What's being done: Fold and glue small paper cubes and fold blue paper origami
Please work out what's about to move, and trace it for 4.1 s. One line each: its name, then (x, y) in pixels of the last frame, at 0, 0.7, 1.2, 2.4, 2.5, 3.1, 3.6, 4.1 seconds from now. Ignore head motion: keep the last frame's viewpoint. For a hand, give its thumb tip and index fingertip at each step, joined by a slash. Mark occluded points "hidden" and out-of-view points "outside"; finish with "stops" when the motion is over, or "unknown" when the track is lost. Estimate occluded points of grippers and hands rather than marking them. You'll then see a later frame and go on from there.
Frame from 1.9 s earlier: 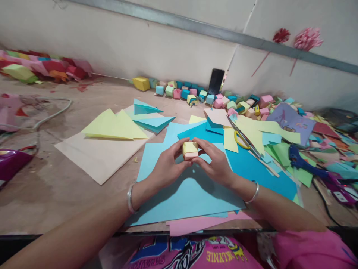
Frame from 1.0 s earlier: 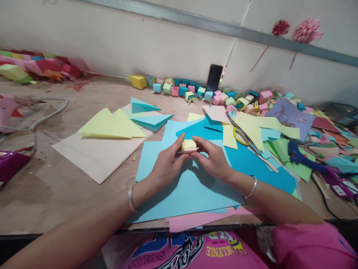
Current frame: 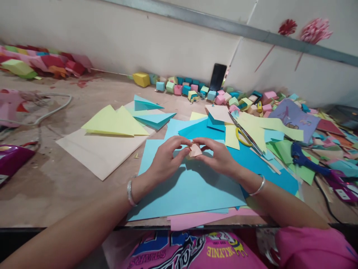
left hand: (190, 149)/(193, 146) (186, 149)/(186, 154) (190, 151)/(189, 156) (191, 154)/(190, 157) (189, 154)/(190, 158) (189, 155)/(194, 155) (196, 158)/(193, 141) (190, 156)/(191, 139)
right hand: (194, 157)/(190, 143) (197, 157)/(197, 159) (200, 154)/(195, 158) (201, 155)/(198, 161) (200, 156)/(196, 160) (201, 153)/(198, 155) (200, 152)/(197, 157) (192, 164)/(187, 148)

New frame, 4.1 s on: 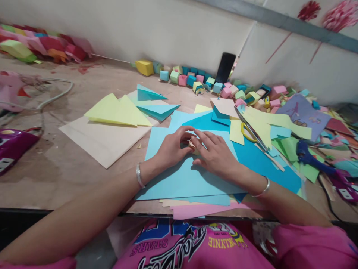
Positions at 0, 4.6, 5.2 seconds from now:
yellow and peach paper cube: (191, 143) (198, 149) (199, 150)
blue hot glue gun: (312, 160) hidden (238, 170)
left hand: (194, 149)/(195, 132) (197, 154)/(202, 144) (198, 154)/(203, 144)

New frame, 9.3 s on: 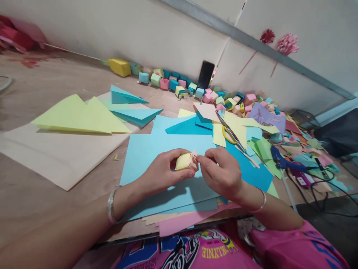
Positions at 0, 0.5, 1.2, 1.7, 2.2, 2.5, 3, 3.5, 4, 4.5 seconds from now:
yellow and peach paper cube: (185, 162) (185, 162) (182, 158) (183, 158) (182, 157) (180, 152) (169, 85) (163, 71) (162, 79) (171, 84)
small peach paper piece: (195, 158) (195, 158) (191, 156) (191, 156) (189, 154) (191, 150) (173, 94) hidden hidden hidden
left hand: (196, 173)/(195, 162) (196, 173)/(194, 160) (195, 170)/(193, 156) (194, 169)/(193, 156) (193, 168)/(191, 153) (190, 162)/(182, 147) (172, 100)/(158, 86) (164, 76)/(162, 71) (164, 80)/(162, 78) (172, 85)/(170, 83)
right hand: (202, 159)/(198, 165) (198, 162)/(195, 164) (199, 164)/(194, 156) (198, 165)/(191, 157) (201, 165)/(190, 155) (212, 155)/(204, 144) (196, 160)/(188, 160) (189, 163)/(184, 165) stops

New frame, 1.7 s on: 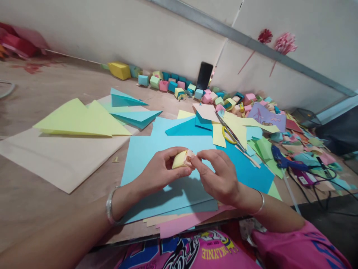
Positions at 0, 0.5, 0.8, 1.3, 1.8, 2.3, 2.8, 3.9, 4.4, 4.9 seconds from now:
yellow and peach paper cube: (182, 160) (181, 158) (179, 153) (168, 87) (162, 73) (161, 81) (170, 85) (171, 89) stops
small peach paper piece: (190, 157) (189, 156) (191, 152) (171, 96) hidden hidden hidden hidden hidden hidden
pink paper cube: (163, 86) (163, 86) (163, 86) (163, 86) (163, 86) hidden hidden (161, 72) (167, 91) (168, 122)
left hand: (194, 170)/(193, 157) (193, 169)/(191, 154) (190, 164)/(182, 148) (171, 102)/(157, 88) (163, 78)/(161, 73) (163, 82)/(161, 80) (171, 86)/(169, 85) (166, 82)/(165, 76) (159, 91)/(165, 86) (169, 125)/(173, 124)
right hand: (198, 166)/(190, 158) (201, 166)/(190, 156) (212, 155)/(203, 145) (196, 161)/(188, 162) (189, 164)/(184, 166) (188, 164)/(183, 167) (188, 163)/(184, 167) (188, 164)/(184, 167) (188, 163)/(184, 168) (193, 161)/(185, 163)

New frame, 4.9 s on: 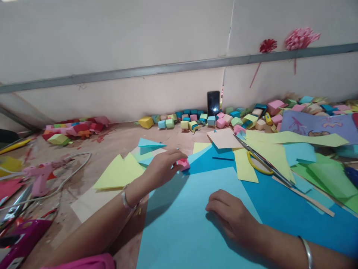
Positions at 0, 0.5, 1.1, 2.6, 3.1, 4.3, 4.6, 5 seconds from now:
left hand: (185, 166)/(189, 164) (220, 220)/(218, 208) (216, 222)/(214, 221) (215, 222)/(212, 221) (213, 196)/(210, 203) (210, 188)/(205, 193) (209, 189)/(200, 200) outside
right hand: (217, 210)/(207, 213) (222, 214)/(214, 211) (215, 217)/(213, 214) (212, 212)/(214, 196) (214, 202)/(217, 189) (213, 207)/(215, 189) (219, 200)/(214, 196) (226, 221)/(221, 227)

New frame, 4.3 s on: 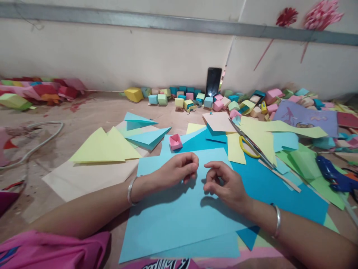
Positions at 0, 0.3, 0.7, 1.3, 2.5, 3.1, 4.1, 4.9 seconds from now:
left hand: (201, 166)/(195, 171) (204, 166)/(193, 176) outside (174, 201)/(177, 198) outside (198, 180)/(197, 175) (201, 199)/(200, 203) (204, 198)/(199, 200)
right hand: (202, 184)/(205, 169) (208, 178)/(203, 174) (215, 196)/(210, 201) (237, 215)/(232, 223) (207, 181)/(203, 187) (203, 175)/(203, 177) (202, 205)/(208, 188) (199, 198)/(207, 188)

